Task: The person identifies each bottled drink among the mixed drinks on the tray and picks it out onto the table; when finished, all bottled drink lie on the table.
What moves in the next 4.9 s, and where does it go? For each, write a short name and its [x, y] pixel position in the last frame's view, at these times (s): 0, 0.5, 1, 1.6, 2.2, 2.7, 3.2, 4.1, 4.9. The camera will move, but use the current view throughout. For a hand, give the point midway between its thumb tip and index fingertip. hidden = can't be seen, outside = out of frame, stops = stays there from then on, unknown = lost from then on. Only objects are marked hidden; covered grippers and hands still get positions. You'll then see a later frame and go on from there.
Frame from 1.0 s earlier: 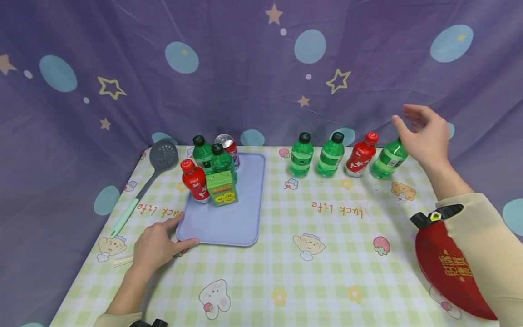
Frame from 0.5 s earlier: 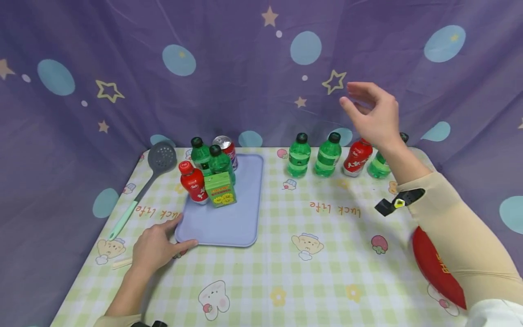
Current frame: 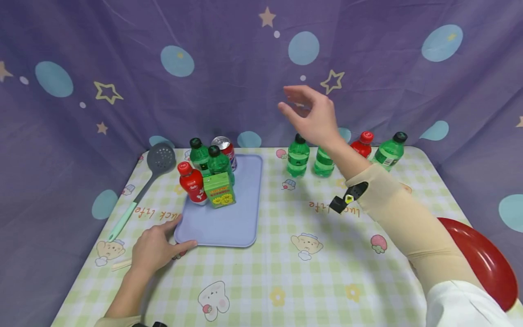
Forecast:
green soda bottle with black cap: [220, 166] [220, 166] [220, 166] [220, 166] [219, 167] [224, 165] [240, 160] [275, 169] [299, 174]
right hand: [276, 98] [234, 112] [216, 138] [206, 151] [205, 152] [209, 150] [226, 140] [264, 149] [293, 154]

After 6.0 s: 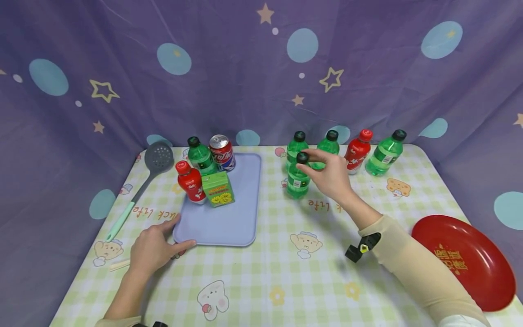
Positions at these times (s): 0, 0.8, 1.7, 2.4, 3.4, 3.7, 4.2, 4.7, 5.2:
red drink bottle with red cap: [190, 183] [190, 183] [190, 183] [190, 183] [190, 183] [190, 183] [191, 183] [186, 172] [203, 150]
right hand: [292, 159] [294, 161] [271, 143] [214, 136] [172, 164] [171, 169] [172, 169] [169, 159] [189, 134]

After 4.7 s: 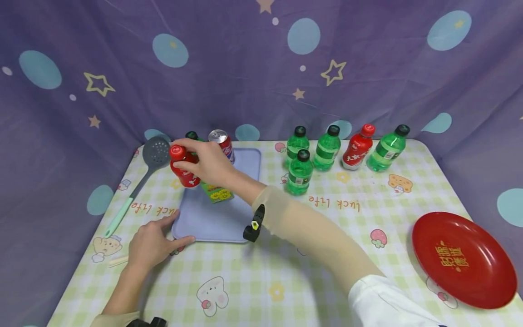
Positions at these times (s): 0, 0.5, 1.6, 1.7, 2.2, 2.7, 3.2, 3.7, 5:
red drink bottle with red cap: [185, 168] [201, 145] [303, 114] [308, 115] [335, 121] [344, 138] [344, 152] [339, 162] [332, 173]
right hand: [167, 155] [186, 129] [301, 92] [307, 92] [335, 100] [343, 118] [343, 134] [337, 145] [330, 157]

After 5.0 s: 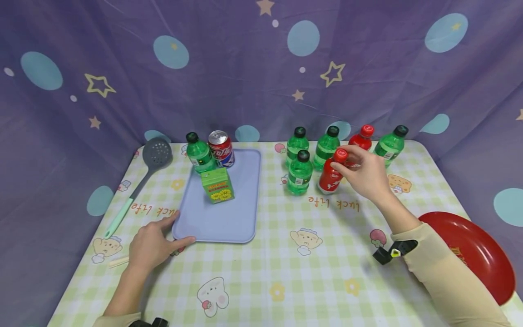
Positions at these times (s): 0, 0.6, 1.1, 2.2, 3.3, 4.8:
right hand: [329, 157] [330, 159] [328, 158] [241, 123] [183, 137] [181, 143]

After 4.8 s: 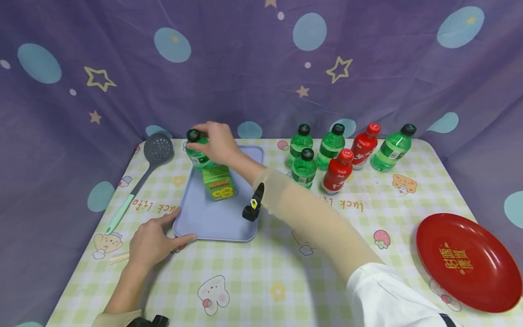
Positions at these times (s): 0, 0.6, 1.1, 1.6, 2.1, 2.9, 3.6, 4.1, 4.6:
green soda bottle with black cap: [198, 151] [205, 133] [235, 156] [260, 182] [287, 196] [340, 201] [373, 185] [376, 172] [371, 173]
right hand: [183, 139] [186, 115] [215, 135] [244, 165] [276, 180] [337, 184] [376, 168] [378, 154] [374, 153]

